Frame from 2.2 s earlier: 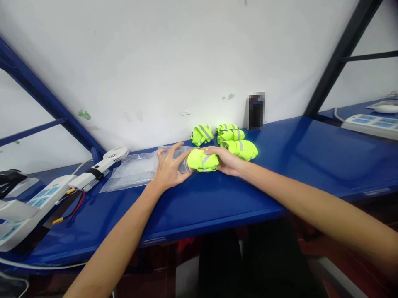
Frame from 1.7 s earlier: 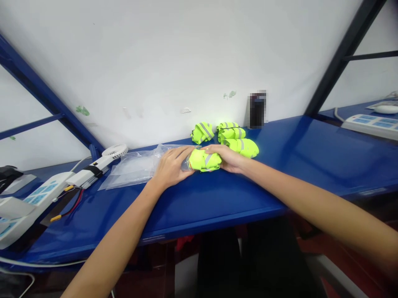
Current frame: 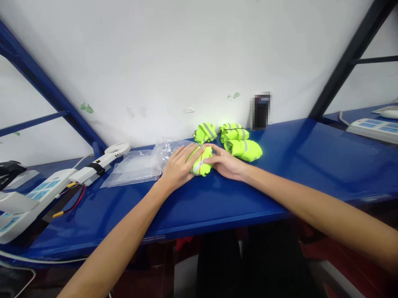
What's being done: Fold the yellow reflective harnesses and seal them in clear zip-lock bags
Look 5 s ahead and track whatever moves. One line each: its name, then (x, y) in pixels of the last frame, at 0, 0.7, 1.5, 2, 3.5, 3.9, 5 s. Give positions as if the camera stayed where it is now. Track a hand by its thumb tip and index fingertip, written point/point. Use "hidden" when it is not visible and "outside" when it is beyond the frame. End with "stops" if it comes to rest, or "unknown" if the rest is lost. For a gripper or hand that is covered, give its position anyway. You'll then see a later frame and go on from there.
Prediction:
yellow reflective harness: (201, 161) (199, 159) (194, 161) (194, 160) (189, 167) (185, 187) (193, 184)
clear zip-lock bag: (172, 156) (178, 156) (189, 164) (191, 162) (193, 168) (188, 186) (191, 183)
left hand: (198, 167)/(204, 149) (198, 167)/(198, 147) (199, 164)/(198, 148) (199, 161)/(199, 148) (183, 158)/(191, 145) (189, 157)/(193, 155) (193, 160)/(185, 150)
right hand: (204, 162)/(202, 147) (211, 162)/(199, 153) (206, 167)/(196, 153) (206, 164)/(198, 156) (207, 173)/(203, 174) (207, 172)/(206, 176) (210, 164)/(203, 156)

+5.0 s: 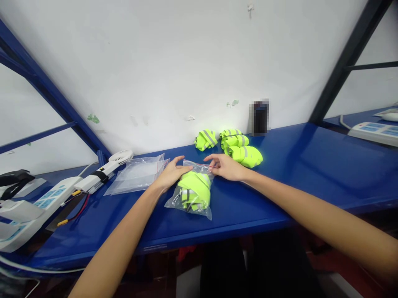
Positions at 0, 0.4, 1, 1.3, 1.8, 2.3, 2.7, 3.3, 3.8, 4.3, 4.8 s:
yellow reflective harness: (195, 191) (195, 192) (199, 199) (200, 200) (200, 200) (199, 201) (197, 203) (192, 201) (186, 198) (185, 196) (182, 186)
clear zip-lock bag: (193, 190) (194, 190) (197, 197) (197, 200) (197, 200) (197, 200) (195, 201) (190, 197) (186, 194) (184, 194) (180, 187)
left hand: (194, 167)/(186, 157) (192, 174)/(192, 156) (197, 166)/(194, 170) (199, 167)/(197, 171) (202, 170)/(202, 172) (200, 169)/(200, 172) (195, 167)/(195, 171) (183, 163)/(185, 167) (179, 162)/(179, 167) (164, 156)/(169, 157) (164, 165)/(165, 161)
right hand: (211, 171)/(204, 162) (213, 167)/(205, 165) (206, 167)/(206, 173) (202, 170)/(203, 172) (202, 171)/(203, 175) (201, 171)/(203, 175) (201, 171)/(204, 175) (205, 169)/(209, 174) (202, 169)/(216, 172) (205, 169)/(204, 166) (196, 191)/(186, 174)

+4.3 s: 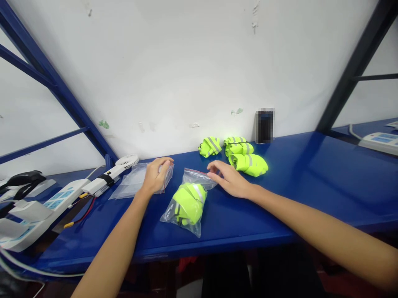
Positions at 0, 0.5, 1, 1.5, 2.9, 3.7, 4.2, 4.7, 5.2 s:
yellow reflective harness: (189, 204) (186, 193) (171, 151) (162, 156) stops
clear zip-lock bag: (188, 201) (184, 194) (171, 151) (163, 155) stops
yellow reflective harness: (210, 147) (210, 147) (210, 147) (207, 148) (208, 186) (209, 193) (206, 212) (209, 214) (214, 216)
clear zip-lock bag: (138, 180) (138, 180) (125, 165) (150, 165) (161, 167) stops
left hand: (169, 162)/(174, 163) (169, 170)/(170, 166) (147, 158)/(143, 149) (181, 165)/(179, 157) (197, 183)/(201, 169) (193, 173)/(191, 154) (186, 161)/(185, 153) (201, 176)/(197, 157) (193, 173)/(195, 170)
right hand: (210, 176)/(209, 173) (200, 198)/(190, 181) (173, 161)/(176, 143) (203, 148)/(201, 133) (219, 194)/(199, 173) (212, 165)/(209, 156) (205, 181)/(202, 172) (211, 160)/(208, 162) (214, 155)/(202, 164)

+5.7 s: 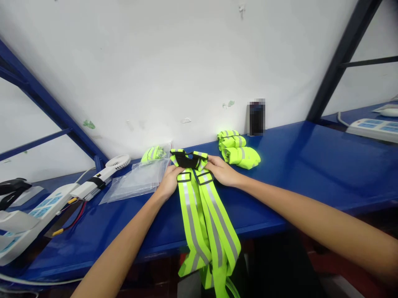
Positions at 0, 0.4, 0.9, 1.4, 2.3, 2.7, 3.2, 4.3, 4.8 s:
left hand: (186, 168)/(189, 170) (191, 168)/(196, 170) (192, 169)/(196, 165) (196, 171)/(195, 163) (195, 171)/(195, 163) (195, 170)/(192, 162) (194, 169)/(184, 152) (196, 170)/(183, 151) (193, 169)/(186, 155)
right hand: (200, 163)/(193, 163) (200, 161)/(201, 169) (197, 170)/(197, 170) (197, 171)/(198, 173) (198, 170)/(194, 161) (195, 167)/(192, 159) (199, 160)/(195, 155) (198, 164)/(199, 146) (197, 164)/(198, 151)

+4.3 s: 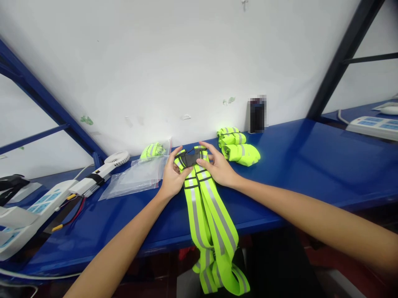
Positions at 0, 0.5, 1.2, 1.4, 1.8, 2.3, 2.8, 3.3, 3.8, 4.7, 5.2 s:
yellow reflective harness: (207, 209) (206, 209) (205, 212) (204, 211) (204, 210) (203, 209) (204, 209) (204, 209) (196, 212) (197, 204) (199, 204)
left hand: (195, 167)/(183, 147) (192, 165)/(185, 152) (189, 168)/(182, 146) (193, 165)/(188, 152) (194, 171)/(193, 161) (188, 160)/(184, 153) (192, 162)/(187, 157) (192, 163)/(185, 154) (192, 166)/(189, 159) (194, 164)/(187, 155) (194, 167)/(184, 153)
right hand: (198, 161)/(198, 143) (196, 161)/(197, 148) (201, 155)/(199, 151) (200, 157)/(201, 141) (199, 162)/(198, 148) (197, 166)/(194, 153) (197, 167)/(201, 139) (198, 167)/(199, 141) (199, 158)/(195, 153) (200, 167)/(200, 145) (197, 167)/(203, 135)

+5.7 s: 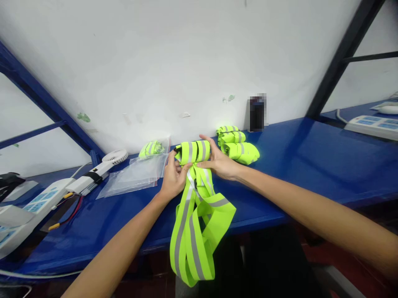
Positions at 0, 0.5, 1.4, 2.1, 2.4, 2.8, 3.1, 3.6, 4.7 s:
yellow reflective harness: (198, 201) (197, 201) (191, 181) (188, 176) (184, 173) (188, 173) (192, 175) stops
left hand: (192, 164)/(182, 151) (193, 164)/(184, 153) (190, 161)/(182, 148) (186, 157)/(180, 150) (179, 153)/(171, 147) (184, 156)/(176, 149) (189, 160)/(181, 149) (189, 162)/(182, 151) (186, 167)/(189, 155)
right hand: (197, 166)/(199, 136) (194, 166)/(207, 133) (197, 159)/(196, 141) (200, 153)/(197, 142) (196, 160)/(196, 162) (196, 159)/(197, 158) (194, 165)/(202, 157) (196, 164)/(198, 150) (195, 158)/(192, 151)

